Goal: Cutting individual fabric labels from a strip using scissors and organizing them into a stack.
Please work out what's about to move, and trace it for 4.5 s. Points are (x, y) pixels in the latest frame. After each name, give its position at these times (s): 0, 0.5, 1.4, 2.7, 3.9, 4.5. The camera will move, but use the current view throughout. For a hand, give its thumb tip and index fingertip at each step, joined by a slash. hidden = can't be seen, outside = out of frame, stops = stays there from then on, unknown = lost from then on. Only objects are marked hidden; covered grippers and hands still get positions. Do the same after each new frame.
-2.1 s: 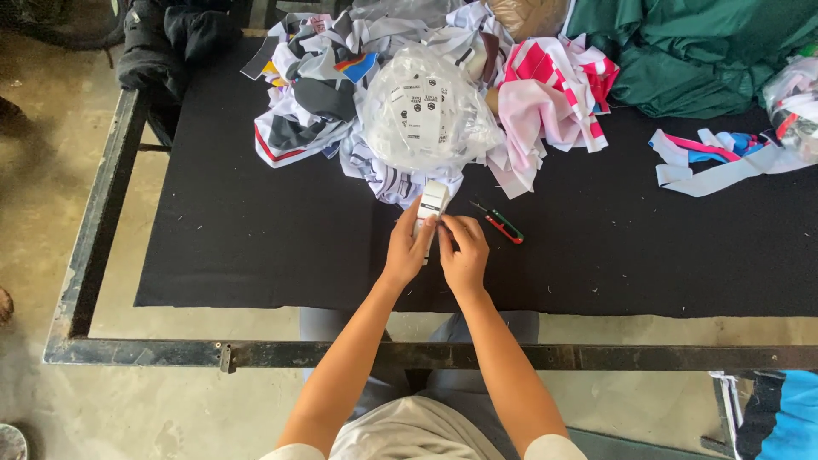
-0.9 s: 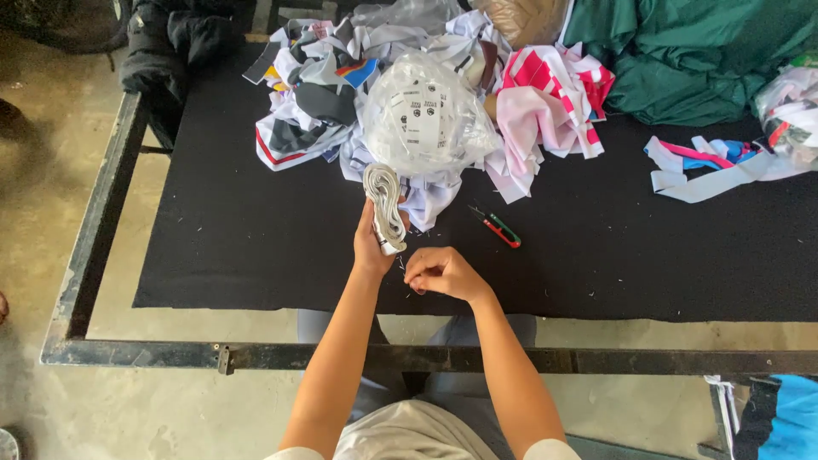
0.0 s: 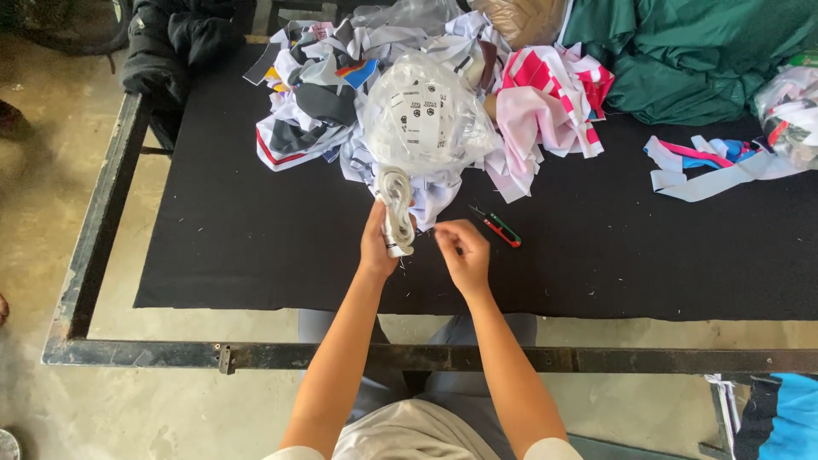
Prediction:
white printed fabric label strip: (396, 211) (436, 225) (426, 223) (428, 221) (444, 229) (437, 234)
left hand: (381, 202)/(393, 186) (433, 218)/(440, 204) (417, 214)/(425, 202) (426, 214)/(429, 200) (437, 226)/(427, 225) (425, 216)/(423, 223)
right hand: (437, 234)/(434, 226) (449, 225)/(449, 218) (478, 227)/(473, 248) (453, 230)/(446, 239) (448, 219)/(446, 208) (438, 224)/(443, 210)

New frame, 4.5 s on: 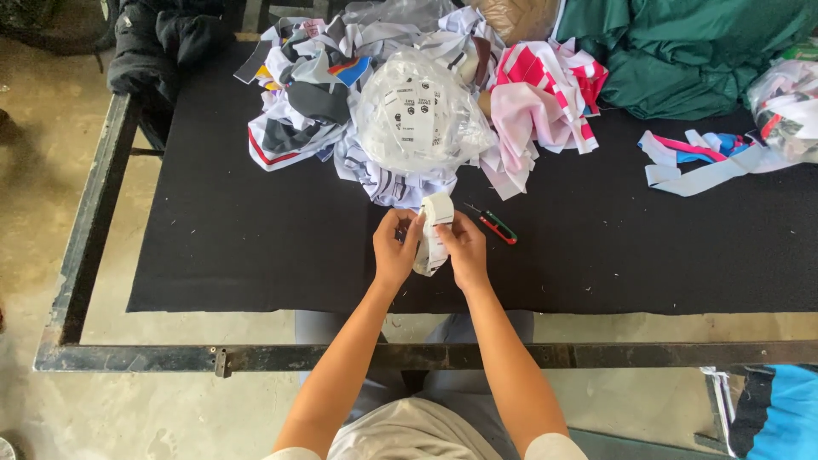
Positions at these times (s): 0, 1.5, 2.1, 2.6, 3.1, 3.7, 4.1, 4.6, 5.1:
white printed fabric label strip: (433, 233) (439, 235) (432, 237) (436, 236) (430, 234) (452, 228) (438, 233) (460, 224) (452, 222)
left hand: (421, 215)/(419, 222) (411, 213)/(420, 221) (395, 207)/(400, 218) (397, 206)/(399, 215) (368, 207)/(373, 223) (427, 226)/(423, 226) (387, 205)/(395, 216) (401, 207)/(419, 206) (450, 246)/(438, 211)
right hand: (434, 223)/(439, 208) (453, 213)/(440, 214) (443, 219)/(436, 224) (445, 218)/(443, 216) (445, 218)/(435, 218) (470, 208)/(460, 207) (455, 218)/(448, 216) (477, 210)/(463, 198) (442, 223)/(459, 199)

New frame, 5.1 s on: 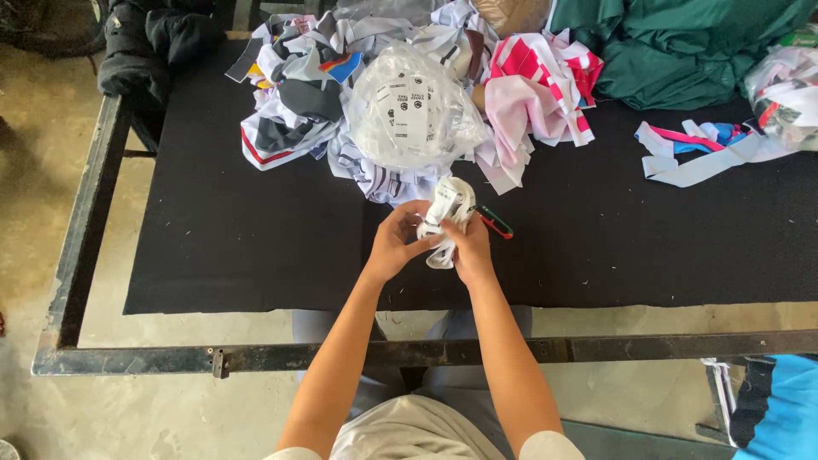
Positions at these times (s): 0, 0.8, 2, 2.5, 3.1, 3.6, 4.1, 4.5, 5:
white printed fabric label strip: (446, 218) (442, 215) (415, 209) (416, 201) (419, 200) (414, 201) (405, 210) stops
left hand: (444, 243)/(432, 207) (418, 220)/(408, 191) (402, 210)/(389, 184) (423, 234)/(422, 212) (430, 237)/(417, 215) (394, 227)/(397, 206) (436, 240)/(440, 250) (401, 207)/(408, 200) (402, 209)/(408, 196)
right hand: (436, 220)/(453, 195) (452, 213)/(461, 198) (423, 221)/(445, 187) (430, 213)/(433, 202) (495, 223)/(490, 221) (492, 213)/(488, 214) (446, 234)/(437, 237) (455, 222)/(437, 227) (440, 221)/(442, 206)

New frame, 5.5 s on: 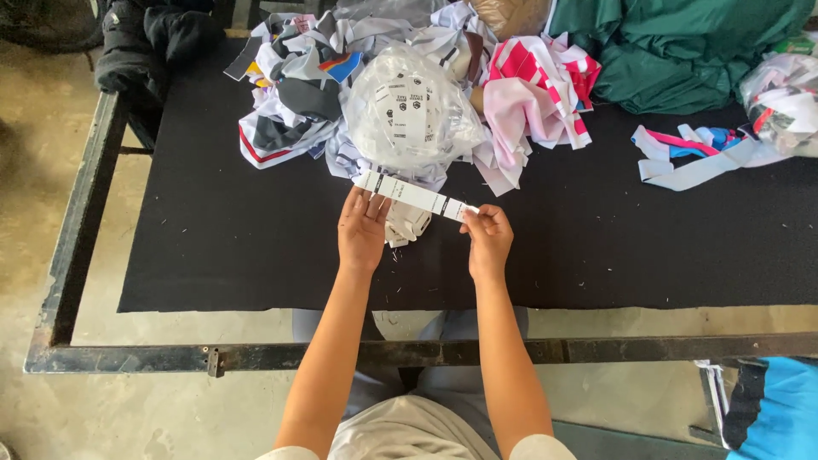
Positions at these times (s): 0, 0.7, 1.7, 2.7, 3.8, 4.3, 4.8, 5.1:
white printed fabric label strip: (410, 202) (390, 203) (389, 208) (405, 214) (402, 212) (404, 207) (419, 205) (428, 207)
left hand: (360, 201)/(362, 181) (357, 198)/(341, 170) (361, 199)/(358, 175) (367, 203)/(374, 179) (354, 199)/(357, 174) (379, 204)/(375, 176) (402, 208)/(389, 178) (401, 201)/(387, 176)
right hand: (466, 213)/(476, 212) (467, 215)/(474, 211) (402, 248)/(405, 255) (446, 227)/(446, 213) (459, 221)/(457, 208) (485, 212)/(482, 202) (524, 212)/(526, 201) (545, 216)/(550, 207)

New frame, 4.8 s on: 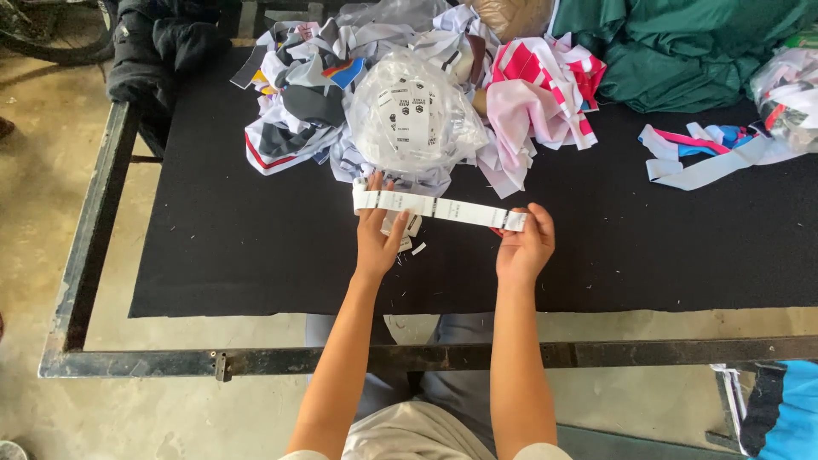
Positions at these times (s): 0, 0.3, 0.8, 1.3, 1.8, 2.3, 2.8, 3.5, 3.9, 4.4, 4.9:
white printed fabric label strip: (424, 208) (433, 210) (436, 211) (434, 212) (437, 210) (438, 211) (447, 221) (443, 222) (440, 222) stops
left hand: (407, 211)/(394, 182) (406, 205)/(392, 180) (385, 198)/(388, 185) (379, 202)/(378, 180) (384, 206)/(383, 177) (393, 209)/(387, 178) (392, 208)/(386, 177) (374, 203)/(369, 174) (359, 198)/(355, 172) (351, 198)/(345, 173) (344, 197)/(336, 172)
right hand: (530, 214)/(533, 203) (553, 219)/(558, 209) (556, 220)/(563, 211) (553, 219)/(560, 211) (557, 219)/(563, 212) (560, 221)/(567, 214) (598, 237)/(612, 232) (605, 238)/(617, 234) (601, 235)/(613, 231) (599, 233)/(610, 228) (596, 231)/(606, 226)

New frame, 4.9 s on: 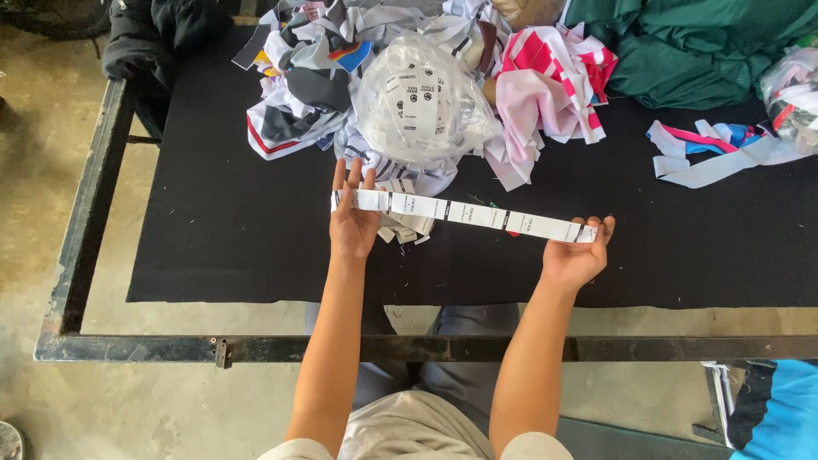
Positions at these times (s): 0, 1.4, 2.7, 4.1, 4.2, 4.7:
white printed fabric label strip: (441, 211) (437, 210) (396, 214) (372, 216) stops
left hand: (347, 186)/(340, 160) (339, 186)/(331, 161) (422, 227)/(413, 215) (407, 187)/(411, 186) (415, 188)/(417, 196) (439, 211)/(436, 220)
right hand: (602, 225)/(612, 221) (594, 222)/(602, 216) (509, 207)/(518, 203) (421, 256)/(417, 237) (419, 250)/(417, 229) (442, 226)/(447, 210)

